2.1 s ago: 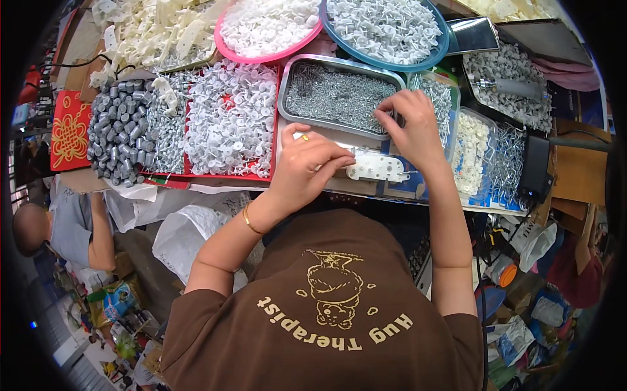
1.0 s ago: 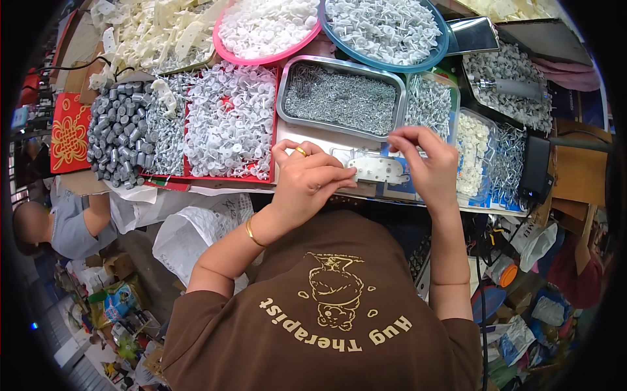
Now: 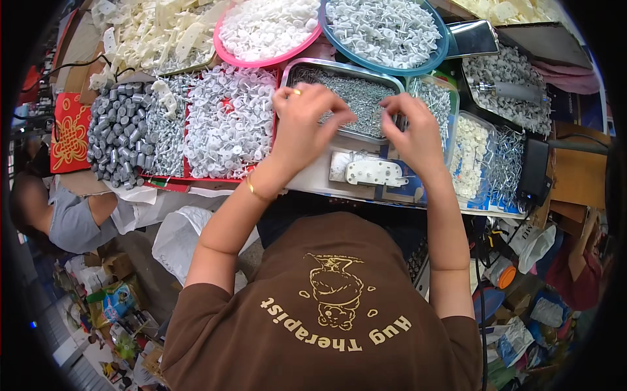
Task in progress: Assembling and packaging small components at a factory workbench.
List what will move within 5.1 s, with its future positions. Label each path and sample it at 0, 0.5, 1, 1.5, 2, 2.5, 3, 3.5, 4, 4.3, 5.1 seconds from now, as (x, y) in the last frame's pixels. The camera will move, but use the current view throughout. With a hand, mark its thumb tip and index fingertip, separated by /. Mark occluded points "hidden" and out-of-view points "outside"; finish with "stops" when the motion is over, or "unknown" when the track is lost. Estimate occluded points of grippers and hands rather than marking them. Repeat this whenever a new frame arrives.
grey electric screwdriver: (518, 93) (518, 93) (517, 88) (567, 104) (510, 212) (514, 221) (489, 211) (479, 180) (446, 149) (399, 169) (455, 195)
assembled white plastic gearbox: (375, 172) (375, 172) (375, 172) (375, 172) (381, 174) (386, 175) (392, 177) (392, 172) (373, 171) stops
left hand: (351, 120)/(343, 116) (370, 173)/(371, 169) (339, 109)/(331, 110) (339, 133)/(343, 125) (389, 192)/(391, 187) (391, 190)/(392, 185) (388, 185)/(397, 164) (388, 185)/(395, 160) (362, 188)/(352, 160) (361, 180)/(353, 158) (365, 188)/(357, 163)
right hand: (385, 116)/(387, 114) (396, 166)/(398, 163) (506, 75)/(519, 77) (555, 90)/(562, 109) (493, 187)/(465, 161) (470, 180)/(459, 154) (428, 193)/(433, 169) (420, 160)/(422, 145) (401, 127)/(406, 124) (347, 170)/(363, 143) (409, 178)/(406, 153)

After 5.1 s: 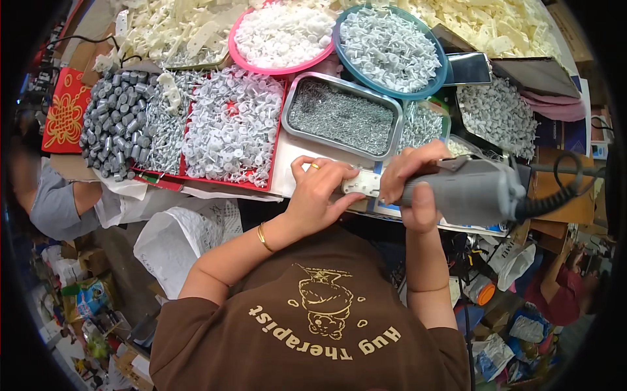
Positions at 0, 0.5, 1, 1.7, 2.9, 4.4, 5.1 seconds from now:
grey electric screwdriver: (464, 193) (546, 156) (522, 114) (510, 116) stops
assembled white plastic gearbox: (366, 184) (367, 184) (206, 202) hidden hidden hidden hidden
white plastic gearbox base: (169, 91) (169, 91) (169, 91) (169, 90) (374, 187) (368, 184) (368, 184)
thin metal axle rod: hidden hidden hidden hidden (393, 187) (370, 203) (370, 203)
left hand: (359, 200)/(354, 175) (345, 195)/(350, 170) (183, 204)/(194, 184) (169, 93)/(160, 98) (362, 180)/(355, 172) (316, 151)/(317, 145) (291, 126)/(287, 122)
right hand: (413, 186)/(407, 166) (499, 114)/(487, 98) (527, 121)/(518, 115) (510, 177)/(511, 173) (410, 178)/(402, 169) (433, 149)/(439, 155) (379, 180)/(383, 178)

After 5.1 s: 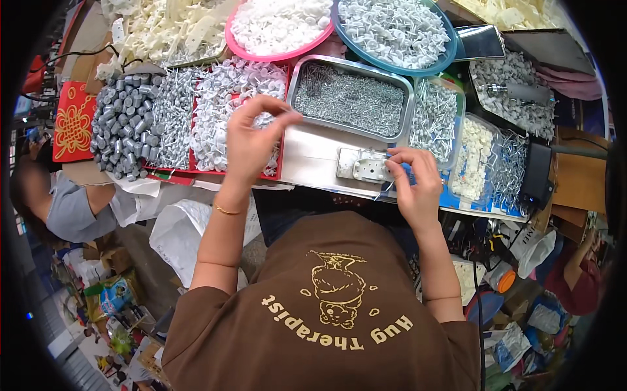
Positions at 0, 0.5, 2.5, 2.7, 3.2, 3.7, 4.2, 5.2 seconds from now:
left hand: (294, 116)/(290, 111) (373, 168)/(373, 163) (357, 158)/(358, 155) (370, 167)/(365, 160) (373, 175)/(370, 163) (212, 48)/(208, 47) (207, 59)/(211, 58) (341, 88)/(337, 89)
right hand: (391, 165)/(395, 163) (425, 119)/(433, 108) (374, 97)/(379, 95) (354, 101)/(358, 96) (362, 102)/(362, 95) (364, 97)/(367, 88) stops

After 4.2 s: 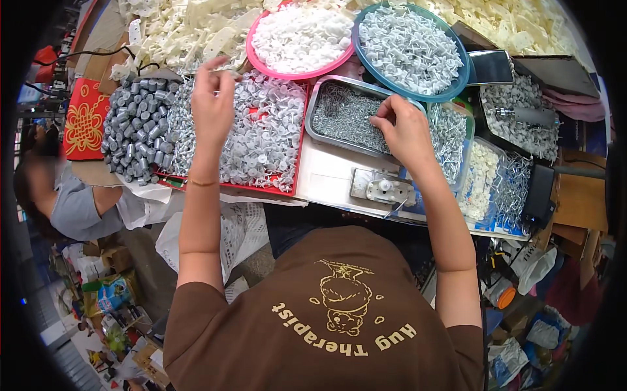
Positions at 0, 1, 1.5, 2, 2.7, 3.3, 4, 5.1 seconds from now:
left hand: (228, 70)/(233, 69) (359, 110)/(354, 110) (354, 111)/(351, 110) (356, 117)/(355, 116) (370, 206)/(375, 200) (377, 192)/(374, 188) (189, 116)/(188, 113) (358, 189)/(367, 184)
right hand: (378, 117)/(385, 111) (376, 116)/(384, 112) (376, 120)/(377, 113) (373, 129)/(379, 119) (392, 162)/(390, 154) (392, 194)/(391, 180) (504, 127)/(509, 128) (401, 204)/(405, 201)

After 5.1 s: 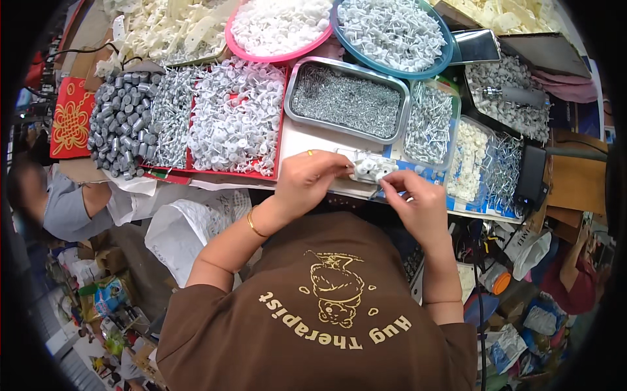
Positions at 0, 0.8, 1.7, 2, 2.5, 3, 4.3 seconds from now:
white perforated gearbox cover: hidden hidden (467, 88) (449, 104) (452, 153) (451, 162) (370, 168)
grey metal cylindrical flywheel: hidden hidden (154, 93) (220, 109) (392, 172) (387, 171) hidden
left hand: (340, 168)/(349, 162) (346, 165)/(339, 144) (160, 95)/(152, 94) (343, 135)/(340, 104) (394, 185)/(397, 156) (381, 182)/(387, 151) (352, 174)/(346, 166)
right hand: (386, 183)/(390, 179) (394, 4)/outside (459, 110)/(466, 82) (447, 117)/(430, 99) (448, 154)/(432, 139) (444, 163)/(434, 147) (374, 180)/(379, 155)

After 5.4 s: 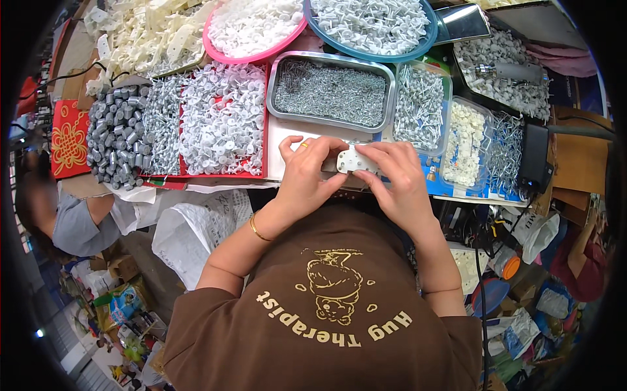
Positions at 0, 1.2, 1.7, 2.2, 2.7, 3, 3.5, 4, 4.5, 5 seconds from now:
left hand: (343, 174)/(343, 147) (351, 179)/(350, 154) (351, 177)/(350, 152) (350, 175)/(353, 145) (353, 186)/(359, 149) (350, 181)/(351, 152) (340, 170)/(349, 147) (354, 175)/(348, 151) (353, 175)/(345, 153) (341, 172)/(345, 149)
right hand: (363, 175)/(363, 149) (382, 177)/(381, 150) (381, 175)/(382, 148) (383, 175)/(382, 149) (380, 177)/(379, 150) (379, 172)/(379, 147) (377, 192)/(383, 175) (362, 195)/(374, 183) (400, 160)/(397, 153) (466, 136)/(470, 134)

